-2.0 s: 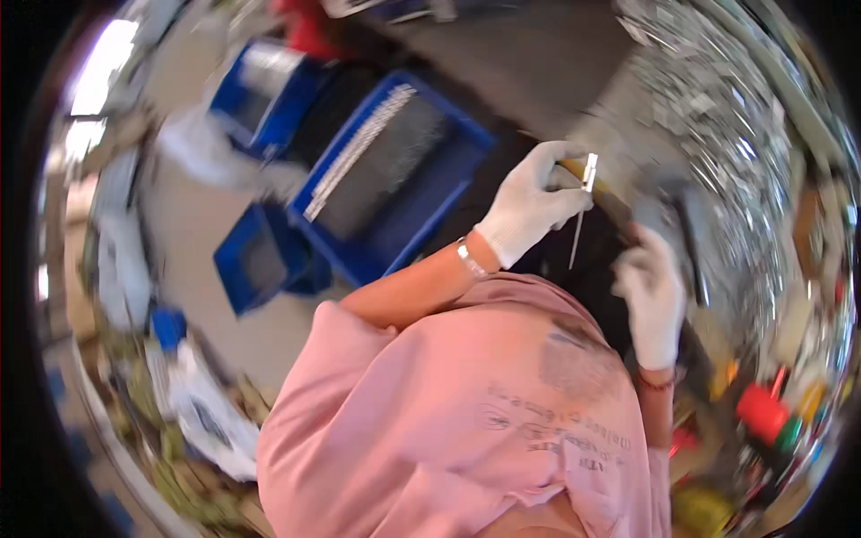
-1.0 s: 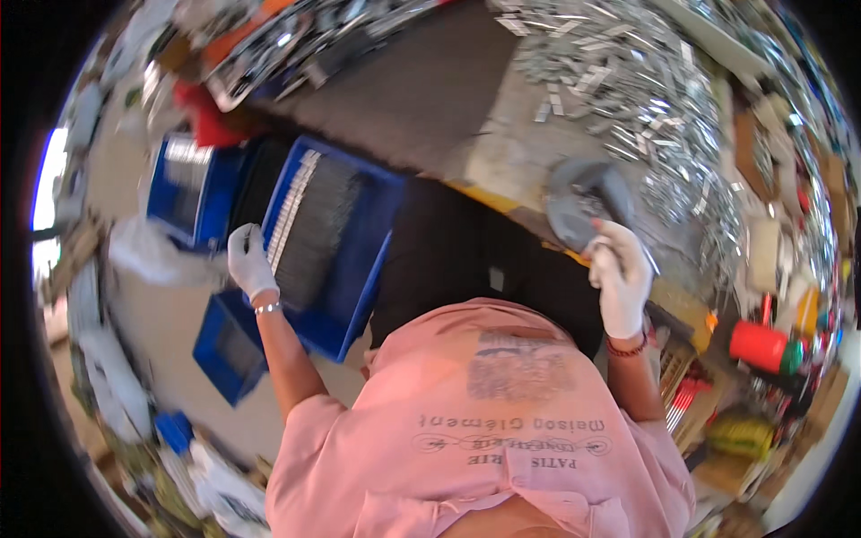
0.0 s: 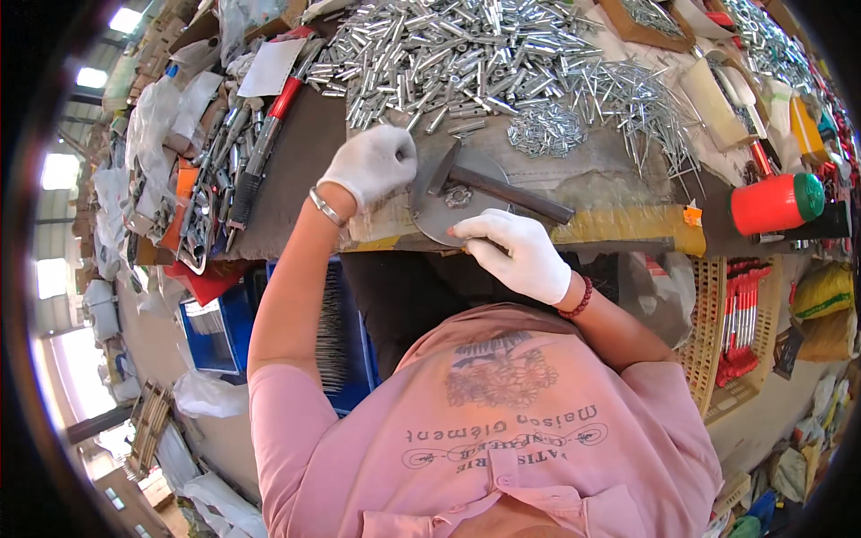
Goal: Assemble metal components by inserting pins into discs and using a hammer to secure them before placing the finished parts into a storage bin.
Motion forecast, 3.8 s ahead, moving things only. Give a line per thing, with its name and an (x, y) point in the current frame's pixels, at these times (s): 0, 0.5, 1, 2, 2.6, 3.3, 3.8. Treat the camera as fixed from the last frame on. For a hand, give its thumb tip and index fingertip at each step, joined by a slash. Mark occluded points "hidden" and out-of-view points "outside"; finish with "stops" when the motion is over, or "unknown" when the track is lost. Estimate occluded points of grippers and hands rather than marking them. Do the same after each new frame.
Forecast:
silver cylindrical socket: hidden (470, 123) (462, 151) (442, 224) stops
thin metal rod: hidden hidden (635, 154) (477, 219) (473, 218) (481, 219) (484, 216)
left hand: (418, 159)/(414, 157) (478, 123)/(475, 116) (417, 181)/(412, 176) (442, 229)/(436, 221) stops
right hand: (474, 243)/(459, 232) (471, 244)/(458, 232) (630, 168)/(637, 160) (505, 221)/(504, 218) (500, 212)/(494, 212) (572, 153)/(576, 148) (543, 169)/(543, 162)

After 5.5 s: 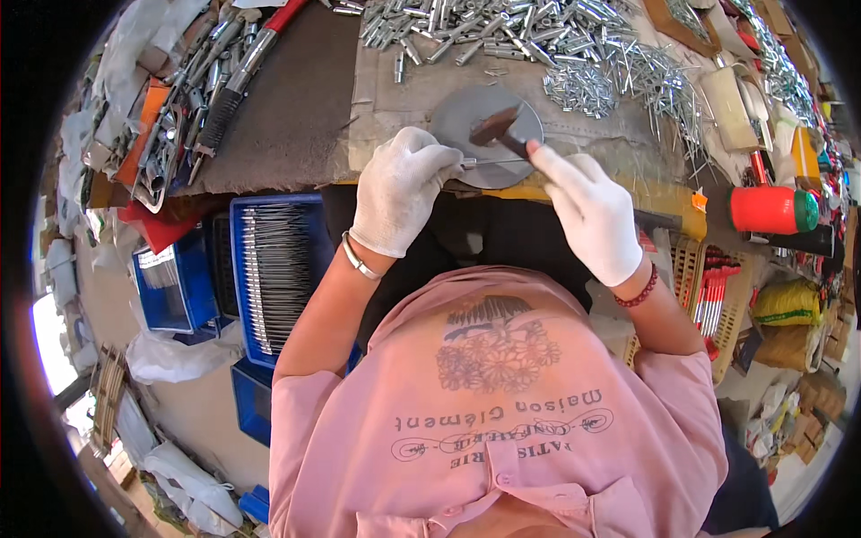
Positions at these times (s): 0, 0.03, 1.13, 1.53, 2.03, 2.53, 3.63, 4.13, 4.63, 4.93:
silver cylindrical socket: (463, 163) (463, 164) (466, 162) (425, 171) (268, 338) hidden hidden hidden hidden hidden
thin metal rod: (503, 161) (504, 162) (489, 204) (453, 217) (296, 342) hidden hidden hidden hidden hidden
left hand: (453, 170)/(454, 158) (454, 169)/(455, 158) (440, 182)/(438, 152) (436, 201)/(410, 165) (279, 335)/(264, 333) (253, 334)/(245, 332) (327, 111)/(299, 84) (332, 110)/(304, 84) (331, 115)/(308, 87) (324, 117)/(299, 90)
right hand: (554, 188)/(531, 152) (555, 181)/(535, 141) (501, 236)/(497, 219) (475, 250)/(461, 221) (463, 242)/(437, 212) (465, 253)/(443, 230) (636, 120)/(644, 122) (679, 141)/(679, 133) (702, 19)/(717, 16) (711, 73)/(716, 67)

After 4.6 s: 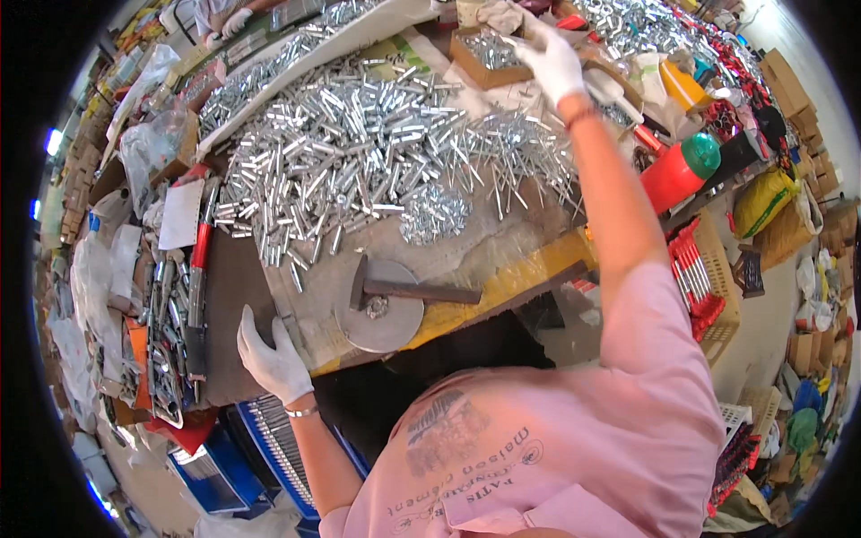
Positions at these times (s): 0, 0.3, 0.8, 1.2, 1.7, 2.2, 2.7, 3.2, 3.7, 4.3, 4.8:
silver cylindrical socket: (296, 277) (296, 277) (296, 277) (279, 287) (359, 346) (366, 347) stops
thin metal rod: hidden hidden hidden (536, 196) (393, 319) (394, 322) (390, 325) (409, 314) stops
left hand: (273, 323)/(246, 308) (269, 327)/(241, 313) (261, 327)/(239, 313) (302, 273)/(285, 261) (367, 338)/(364, 328) (371, 343)/(364, 336) (373, 343)/(367, 334) (376, 346)/(371, 344) (376, 346)/(370, 342) (375, 346)/(370, 342) (376, 338)/(370, 336)
right hand: (514, 45)/(527, 26) (545, 97)/(549, 84) (572, 195)/(581, 190) (538, 201)/(542, 194) (417, 307)/(415, 307) (416, 307)/(414, 308) (406, 311)/(404, 314) (374, 238)/(366, 237) (410, 221)/(411, 218) (408, 225)/(412, 221) (392, 282)/(382, 280)

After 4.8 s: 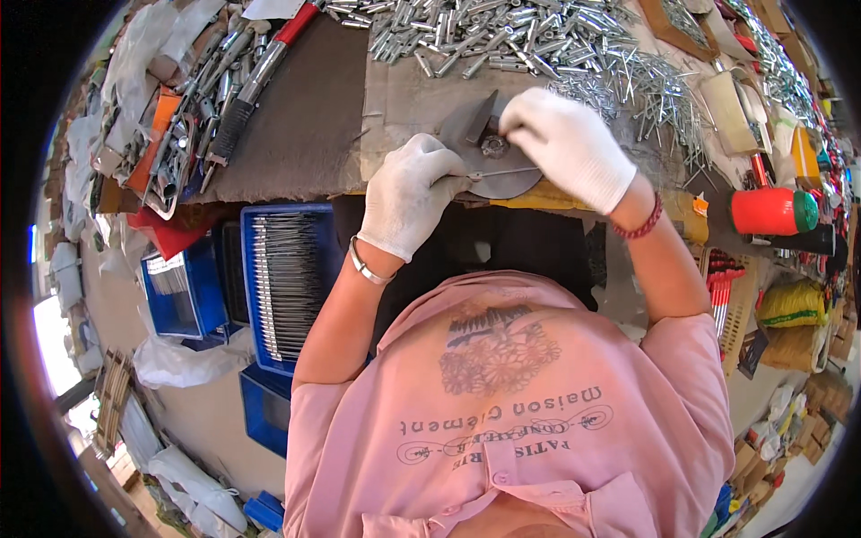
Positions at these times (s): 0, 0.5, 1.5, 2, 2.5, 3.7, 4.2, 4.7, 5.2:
hammer with dark handle: (492, 125) (492, 125) (510, 129) (525, 172) (529, 127) stops
silver cylindrical socket: (468, 176) (470, 175) (469, 177) (466, 174) (467, 177) (280, 339) hidden hidden hidden
thin metal rod: (510, 171) (509, 172) (507, 175) (499, 173) (507, 180) (308, 342) hidden hidden hidden
left hand: (464, 179)/(462, 173) (465, 177)/(460, 172) (465, 182)/(463, 173) (461, 181)/(459, 171) (462, 183)/(459, 170) (292, 337)/(280, 335) (276, 348)/(272, 346) (248, 215)/(248, 211) (425, 56)/(421, 50)
right hand: (519, 131)/(510, 124) (497, 158)/(468, 122) (527, 157)/(516, 125) (562, 201)/(538, 168) (533, 190)/(537, 172) (504, 182)/(490, 155) (507, 180)/(493, 154) (498, 205)/(477, 190) (584, 201)/(573, 191)

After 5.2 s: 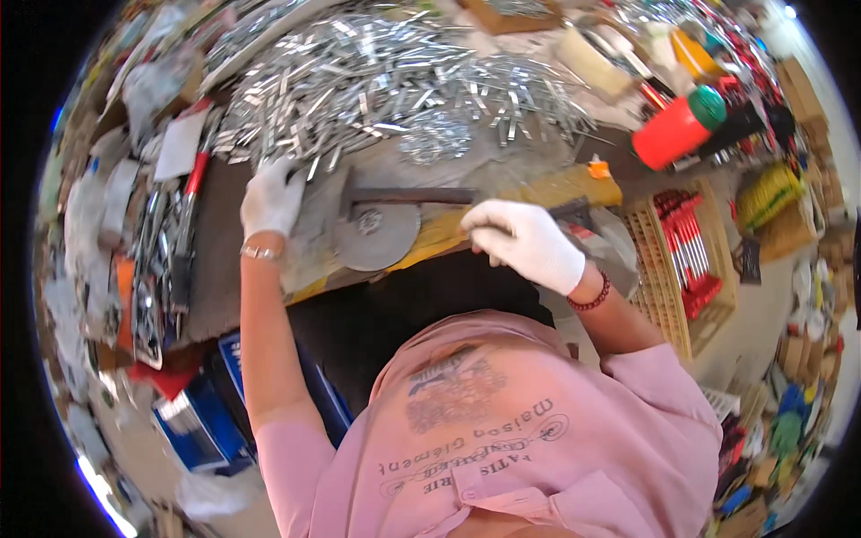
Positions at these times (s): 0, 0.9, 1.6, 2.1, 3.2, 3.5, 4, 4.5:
thin metal rod: hidden (589, 133) (395, 239) (391, 237) (397, 238) hidden hidden hidden
left hand: (300, 170)/(296, 165) (355, 250)/(352, 235) (366, 254)/(359, 248) (364, 253)/(359, 247) (366, 259)/(359, 254) (361, 259)/(358, 257) stops
right hand: (478, 235)/(466, 230) (596, 139)/(601, 134) (417, 232)/(416, 231) (410, 225)/(408, 224) (484, 152)/(484, 149) (476, 154)/(481, 154) (371, 232)/(356, 223) (353, 249)/(334, 228)

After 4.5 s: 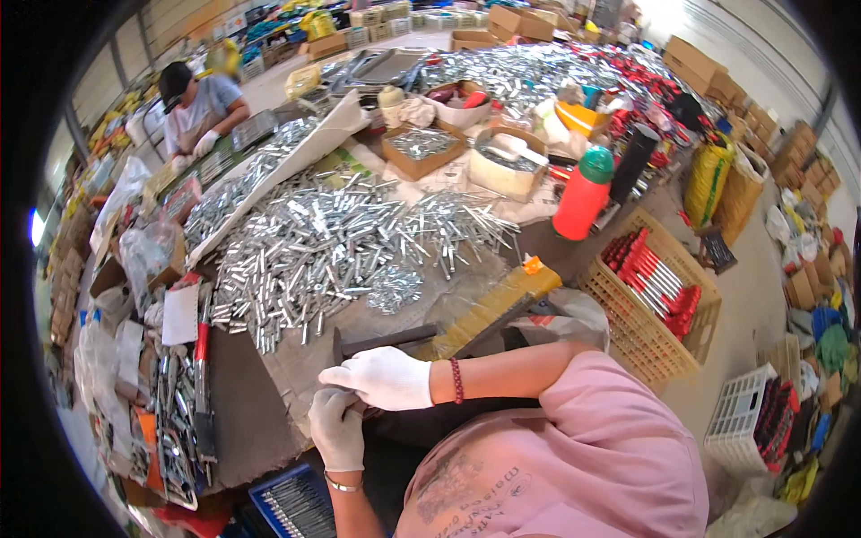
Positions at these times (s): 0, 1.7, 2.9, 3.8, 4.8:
hammer with dark handle: (385, 340) (375, 365) (361, 350) stops
silver cylindrical socket: hidden (368, 385) (367, 393) outside hidden
thin metal rod: hidden (389, 368) (397, 409) hidden hidden
left hand: (359, 403)/(354, 400) (365, 392)/(360, 388) (376, 413)/(348, 395) outside outside
right hand: (352, 393)/(333, 380) (424, 355)/(395, 346) (411, 421)/(411, 411) (378, 354)/(362, 344) (389, 354)/(380, 356)

